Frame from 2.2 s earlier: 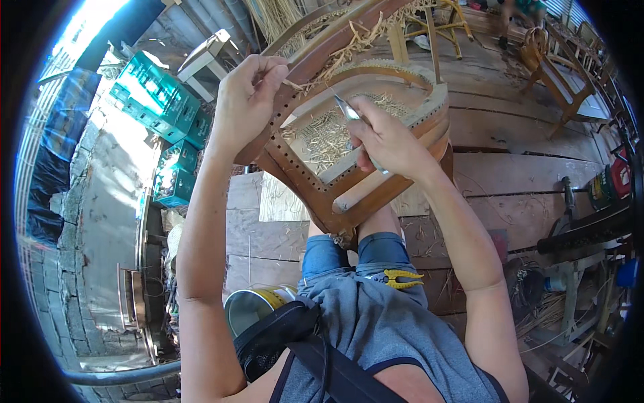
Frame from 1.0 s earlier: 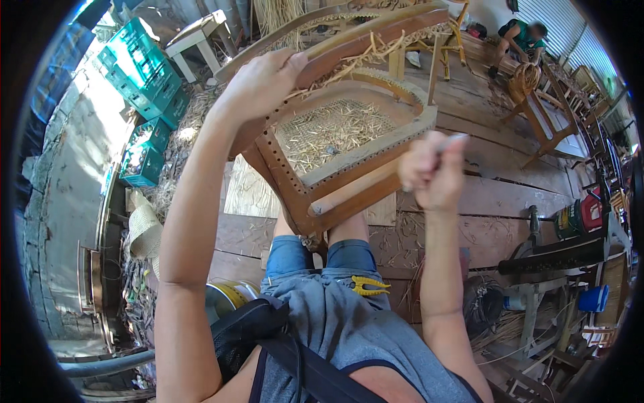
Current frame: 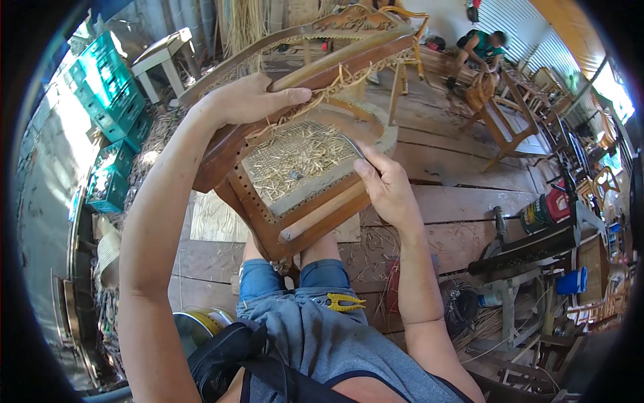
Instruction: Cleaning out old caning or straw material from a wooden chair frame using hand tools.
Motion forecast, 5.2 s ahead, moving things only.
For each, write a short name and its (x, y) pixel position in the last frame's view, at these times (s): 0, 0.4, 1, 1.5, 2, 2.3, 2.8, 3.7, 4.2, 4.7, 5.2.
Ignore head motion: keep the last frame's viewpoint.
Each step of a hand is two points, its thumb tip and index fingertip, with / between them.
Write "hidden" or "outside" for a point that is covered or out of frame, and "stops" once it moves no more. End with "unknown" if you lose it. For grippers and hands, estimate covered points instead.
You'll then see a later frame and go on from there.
wooden armchair with cane seat: (300, 146) (298, 161) (320, 174) (318, 184) stops
curved metal knife: (354, 148) (399, 180) (443, 217) (407, 186) (373, 200) (374, 196) (370, 210) (376, 210) (361, 207) (367, 200) (368, 192)
left hand: (311, 94)/(265, 104) (321, 80)/(281, 82) (396, 203)/(356, 192) (362, 206)/(370, 211) (355, 217)/(359, 217) (351, 213)/(351, 215) (348, 216)/(353, 216) (353, 188)/(358, 201) (359, 180)/(362, 197) (360, 183)/(363, 197) (360, 168)/(365, 175)
right hand: (358, 163)/(355, 142) (392, 155)/(389, 135) (447, 201)/(442, 190) (418, 203)/(414, 180) (383, 199)/(384, 193) (386, 196)/(388, 189) (382, 215)/(379, 207) (385, 216)/(386, 205) (374, 214)/(381, 207) (376, 197)/(383, 192) (372, 208)/(370, 187)

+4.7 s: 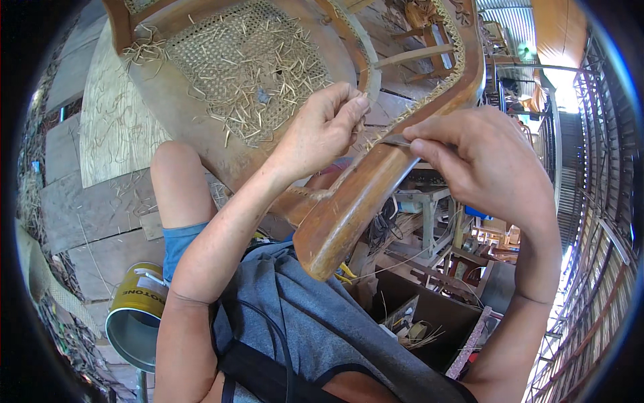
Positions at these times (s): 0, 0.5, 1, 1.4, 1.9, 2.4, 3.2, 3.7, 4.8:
wooden armchair with cane seat: (280, 93) (280, 93) (284, 87) (285, 90) (302, 93) (295, 90) (288, 89) (290, 89) (295, 88)
curved metal knife: (399, 141) (392, 125) (416, 107) (369, 87) (391, 64) (407, 58) stops
left hand: (363, 102)/(360, 120) (389, 89)/(383, 96) (367, 116)/(372, 122) (348, 100)/(361, 102) (341, 28)/(338, 40) (346, 152)/(343, 143) (329, 129)/(336, 115) (348, 154)/(345, 156) (371, 144)/(370, 138)
right hand: (423, 146)/(422, 135) (396, 149)/(397, 119) (413, 114)/(432, 109) (387, 96)/(381, 94) (389, 79)/(392, 81) (398, 64)/(396, 65) (400, 64)/(399, 62) (400, 66)/(397, 59) (397, 69)/(398, 64)

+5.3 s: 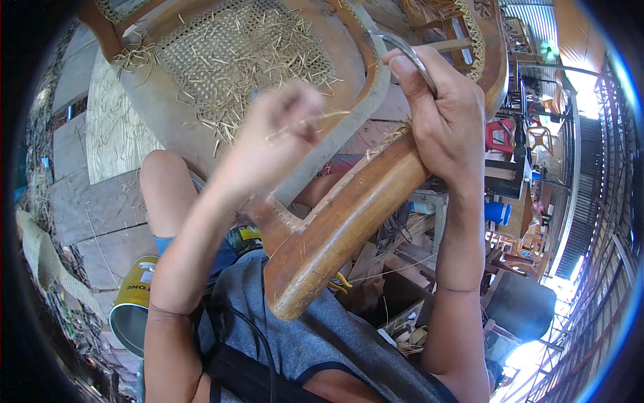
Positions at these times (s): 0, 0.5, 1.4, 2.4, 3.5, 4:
wooden armchair with cane seat: (277, 79) (278, 95) (298, 93) (281, 86) (281, 86) (269, 69)
curved metal knife: (411, 55) (407, 61) (406, 61) (386, 120) (497, 110) (345, 159)
left hand: (347, 111)/(339, 127) (362, 147)/(354, 151) (312, 80)/(310, 82) (366, 127)/(360, 136) (367, 139)/(362, 148) (356, 117)/(339, 109)
right hand: (394, 63)/(394, 60) (392, 74)/(393, 63) (391, 77)/(391, 58) (413, 146)/(403, 118) (507, 141)/(489, 116) (351, 167)/(339, 162)

